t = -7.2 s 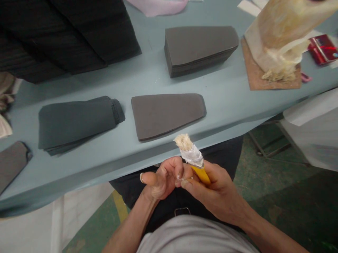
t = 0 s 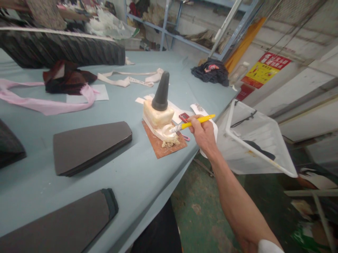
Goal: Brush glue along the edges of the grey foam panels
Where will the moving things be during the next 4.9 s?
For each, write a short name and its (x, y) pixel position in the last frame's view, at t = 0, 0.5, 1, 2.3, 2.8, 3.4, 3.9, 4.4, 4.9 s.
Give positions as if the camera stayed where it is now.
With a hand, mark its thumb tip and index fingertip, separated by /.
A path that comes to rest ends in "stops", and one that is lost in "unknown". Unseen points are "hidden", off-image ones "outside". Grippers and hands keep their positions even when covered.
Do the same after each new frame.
yellow-handled glue brush: (190, 124) (191, 135) (193, 148) (150, 173) (152, 175) (146, 180) (98, 206) hidden hidden

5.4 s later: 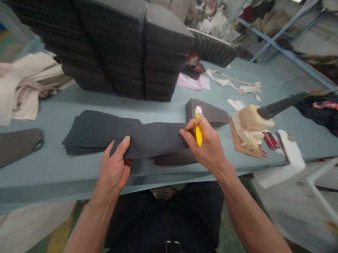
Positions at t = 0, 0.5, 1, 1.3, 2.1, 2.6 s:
yellow-handled glue brush: (199, 126) (225, 138) (224, 139) (223, 140) stops
dark fabric panel: (154, 139) (185, 145) (186, 146) (185, 146) (183, 146) (181, 146)
left hand: (132, 136)/(125, 134) (166, 146)/(158, 148) (165, 148)/(153, 155) (165, 148)/(154, 155) (166, 150)/(154, 156) (168, 151)/(155, 157)
right hand: (183, 131)/(189, 132) (207, 142)/(214, 142) stops

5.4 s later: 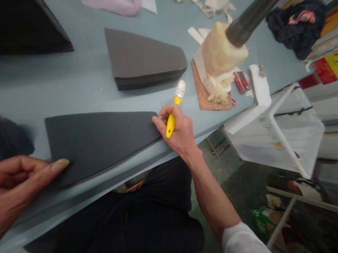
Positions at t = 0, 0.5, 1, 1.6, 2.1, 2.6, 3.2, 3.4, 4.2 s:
yellow-handled glue brush: (175, 109) (199, 112) (264, 38) (169, 35) (149, 28) (150, 29) (146, 32) (155, 31) (211, 32)
right hand: (154, 119)/(161, 119) (178, 117)/(179, 113) (307, 15)/(237, 34) (167, 2)/(157, 46) (134, 1)/(141, 47) (139, 15)/(142, 38) (132, 34)/(136, 52) (142, 33)/(146, 51) (205, 23)/(201, 47)

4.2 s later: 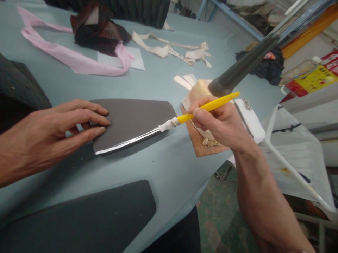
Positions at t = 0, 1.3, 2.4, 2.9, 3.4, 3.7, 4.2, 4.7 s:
yellow-handled glue brush: (200, 110) (104, 65) (163, 75) (185, 81) (215, 85) (246, 104) (262, 146) (262, 177)
grey foam panel: (133, 124) (133, 124) (133, 124) (133, 124) (133, 124) (133, 124) (139, 119) (136, 116)
left hand: (100, 130)/(107, 128) (96, 138)/(110, 138) (101, 140)/(111, 137) unknown
right hand: (192, 109)/(191, 117) (69, 45)/(103, 79) (147, 67)/(154, 85) (173, 77)/(174, 91) (200, 81)/(199, 93) (231, 100)/(226, 105) (248, 139)/(240, 142) (243, 175)/(243, 174)

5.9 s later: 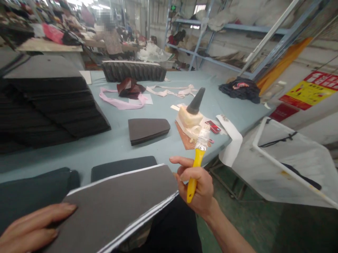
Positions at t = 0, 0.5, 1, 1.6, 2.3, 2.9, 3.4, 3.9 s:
yellow-handled glue brush: (197, 163) (200, 184) (179, 173) (166, 159) (160, 160) (164, 157) stops
grey foam panel: hidden (114, 240) (114, 196) (123, 174) (128, 176) stops
right hand: (172, 175)/(181, 182) (169, 208)/(176, 224) (159, 188)/(167, 195) (153, 165)/(161, 166) (151, 169)/(161, 166) (154, 165)/(163, 163) stops

